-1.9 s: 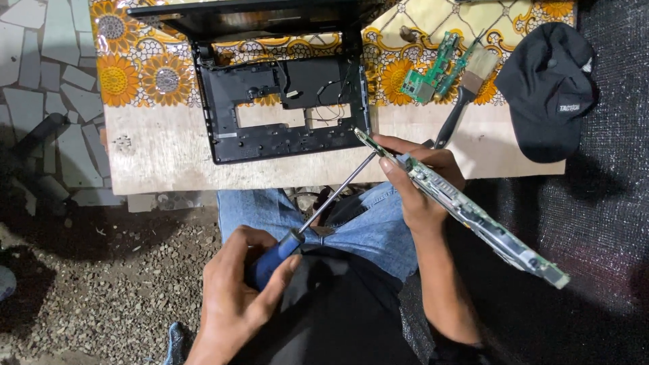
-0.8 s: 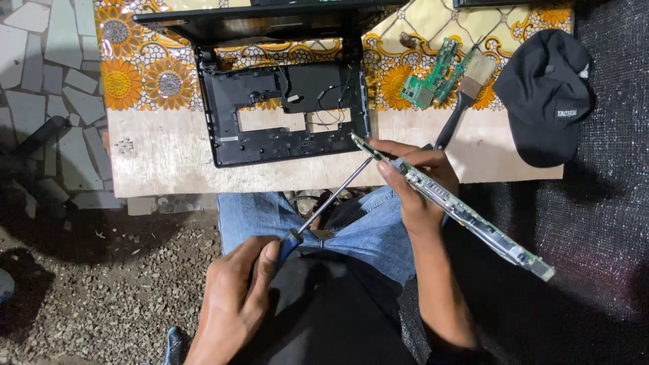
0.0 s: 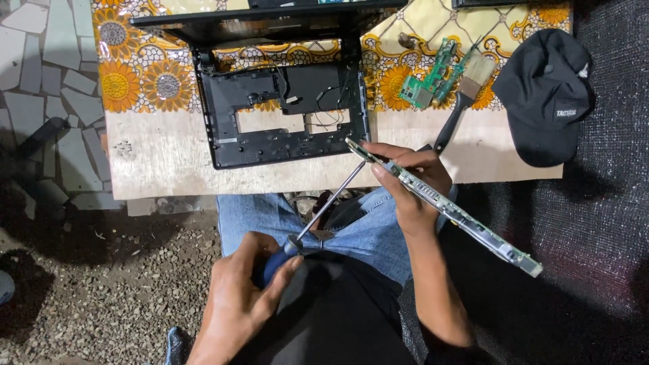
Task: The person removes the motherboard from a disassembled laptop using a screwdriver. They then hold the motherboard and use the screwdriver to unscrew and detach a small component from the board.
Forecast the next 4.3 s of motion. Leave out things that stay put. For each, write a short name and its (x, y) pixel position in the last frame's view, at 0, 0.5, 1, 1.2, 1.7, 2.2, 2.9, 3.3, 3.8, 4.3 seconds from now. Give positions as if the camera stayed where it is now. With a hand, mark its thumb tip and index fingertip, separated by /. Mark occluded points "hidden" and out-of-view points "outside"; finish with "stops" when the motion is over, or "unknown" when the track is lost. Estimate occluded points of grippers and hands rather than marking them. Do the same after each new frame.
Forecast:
blue-handled screwdriver: (298, 238) (298, 235) (216, 212) (173, 204) (177, 205) (180, 204) (183, 216) (178, 226) (147, 209) (160, 176)
green laptop motherboard with fan: (453, 212) (477, 153) (469, 150) (460, 149) (426, 135) (353, 129) (348, 130) stops
small wireless card with white label: (358, 150) (360, 151) (377, 147) (371, 148) (348, 157) (287, 138) (285, 144) stops
left hand: (297, 263)/(277, 259) (288, 254)/(280, 259) (219, 235)/(204, 235) (182, 226)/(161, 224) (184, 229)/(165, 226) (189, 223)/(168, 224) (191, 242)/(168, 237) (187, 249)/(167, 247) (165, 225)/(144, 229) (167, 198)/(150, 197)
right hand: (375, 167)/(394, 165) (381, 161)/(399, 150) (394, 156)/(414, 145) (388, 155)/(407, 143) (366, 158)/(380, 143) (311, 141)/(311, 174) (255, 174)/(247, 172) (186, 134)/(186, 137) (163, 141)/(159, 123) (301, 151)/(308, 132)

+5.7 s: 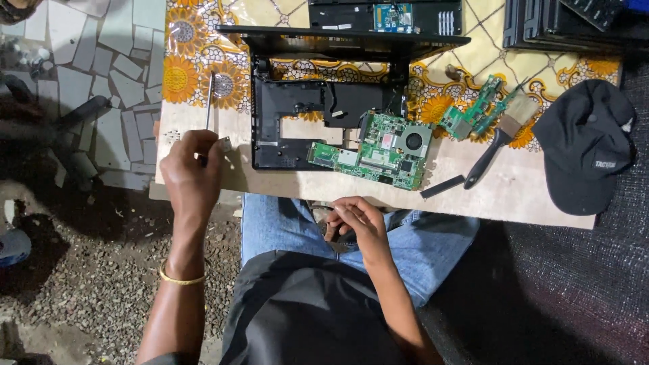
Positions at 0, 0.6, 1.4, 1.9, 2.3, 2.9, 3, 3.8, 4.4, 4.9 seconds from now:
blue-handled screwdriver: (206, 132) (207, 142) (204, 226) (188, 200) (186, 147) stops
green laptop motherboard with fan: (386, 150) (386, 150) (386, 150) (386, 150) (386, 150) (386, 150) (386, 150) (416, 177) (329, 166) (330, 166)
left hand: (220, 146)/(216, 138) (210, 156)/(196, 141) (210, 241)/(202, 227) (193, 212)/(182, 203) (189, 159)/(175, 147) (185, 169)/(164, 163) (187, 167)/(174, 167) (242, 65)/(221, 43) (337, 28)/(286, 31) unknown
right hand: (338, 206)/(332, 205) (339, 206)/(331, 208) (223, 140)/(223, 141) (267, 132)/(264, 127) (348, 204)/(337, 205) (431, 192)/(433, 185) (420, 189)/(432, 172) (441, 209)/(452, 209) (369, 171)/(374, 165) (369, 168)/(372, 165)

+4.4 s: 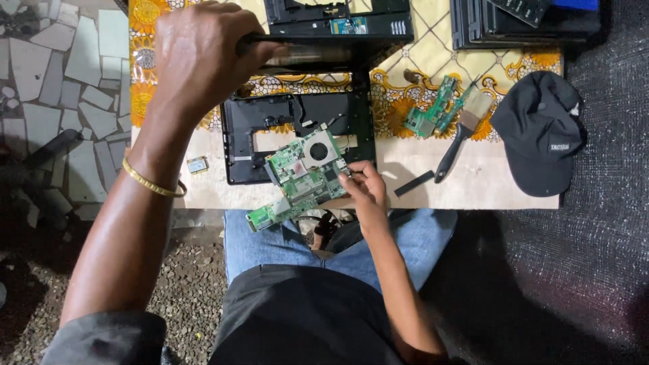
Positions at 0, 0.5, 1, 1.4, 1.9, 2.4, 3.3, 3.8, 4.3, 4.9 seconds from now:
green laptop motherboard with fan: (302, 175) (303, 175) (305, 182) (306, 188) (412, 173) (393, 204) (388, 210) (374, 230) (350, 235) (346, 227)
right hand: (341, 176)/(346, 170) (342, 173)/(344, 170) (344, 182)/(351, 177) (346, 184)/(353, 179) (447, 188)/(451, 183) (427, 184)/(419, 176) (423, 185)/(424, 176) (399, 189)/(392, 167) (358, 188)/(355, 158) (358, 183)/(355, 159)

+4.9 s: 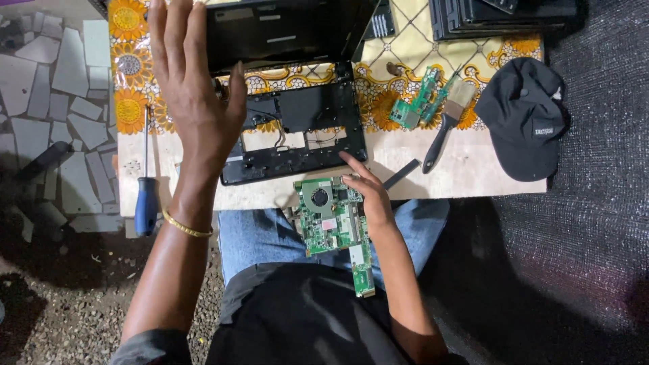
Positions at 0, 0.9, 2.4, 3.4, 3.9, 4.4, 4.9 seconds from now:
blue-handled screwdriver: (146, 175) (146, 175) (146, 175) (121, 189) (329, 256) (329, 242) (325, 237)
green laptop motherboard with fan: (336, 221) (336, 220) (350, 192) (361, 197) (389, 151) (383, 148) (380, 146)
left hand: (235, 60)/(198, 10) (227, 55)/(209, 20) (279, 214)/(280, 210) (141, 194)/(129, 192) (318, 286)/(319, 261) (318, 264)/(319, 242) (313, 267)/(310, 238)
right hand: (346, 176)/(343, 153) (348, 176)/(340, 153) (408, 228)/(404, 175) (394, 196)/(395, 180) (421, 174)/(417, 166) (418, 167)/(415, 154) (413, 168)/(408, 157)

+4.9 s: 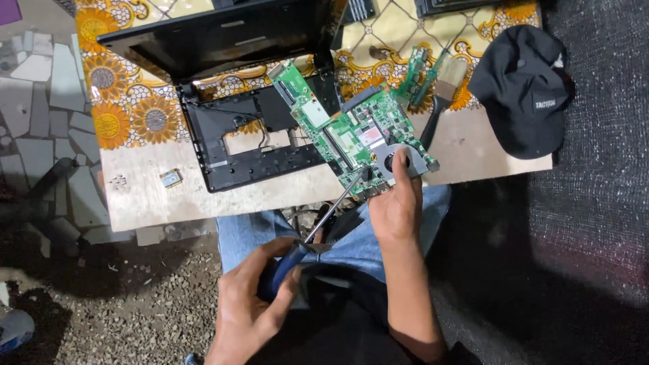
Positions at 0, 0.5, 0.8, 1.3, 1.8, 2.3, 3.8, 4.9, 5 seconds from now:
blue-handled screwdriver: (306, 242) (314, 249) (314, 250) (312, 250) (314, 265) (301, 255) (297, 259) (306, 268) (310, 264)
green laptop motherboard with fan: (365, 139) (369, 143) (367, 143) (364, 148) (357, 141) (347, 142) (354, 139) (364, 146) (374, 145)
left hand: (296, 274)/(294, 244) (302, 280)/(298, 250) (302, 280)/(299, 252) (299, 281)/(298, 250) (320, 291)/(303, 260) (304, 280)/(291, 265) (284, 288)/(287, 282) (289, 287)/(293, 293) (292, 278)/(302, 297)
right hand: (400, 159)/(396, 147) (401, 163)/(400, 155) (401, 164)/(401, 153) (396, 171)/(392, 178) (416, 179)/(408, 199) (395, 170)/(400, 202) (419, 165)/(423, 152) (430, 189)/(419, 183) (441, 190)/(430, 175)

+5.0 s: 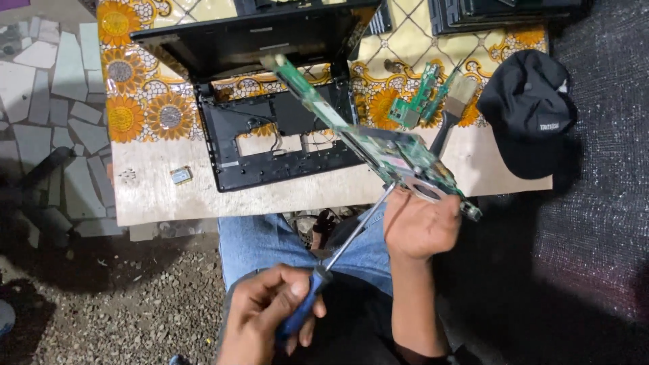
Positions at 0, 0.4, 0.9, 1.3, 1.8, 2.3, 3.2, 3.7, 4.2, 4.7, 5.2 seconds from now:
blue-handled screwdriver: (328, 268) (335, 269) (334, 272) (335, 271) (332, 274) (332, 279) (323, 269) (300, 267) (195, 252) (198, 260) (200, 256)
green laptop motherboard with fan: (388, 154) (412, 155) (419, 157) (420, 155) (416, 159) (409, 160) (386, 148) (403, 143) (406, 156) (405, 156) (401, 160)
left hand: (305, 281)/(314, 300) (328, 296)/(305, 292) (326, 294)/(315, 289) (321, 297)/(318, 289) (316, 295)/(319, 281) (322, 307)/(310, 296) (320, 298)/(304, 284) (297, 296)/(285, 284) (199, 266)/(189, 269) (202, 274)/(195, 277) (209, 275)/(188, 273)
right hand: (451, 203)/(442, 187) (475, 204)/(467, 175) (486, 213)/(472, 180) (483, 208)/(467, 192) (485, 209)/(467, 159) (481, 207)/(462, 178) (458, 189)/(452, 164) (464, 171)/(450, 144) (441, 167)/(443, 153) (439, 169)/(443, 156) (431, 167)/(432, 152)

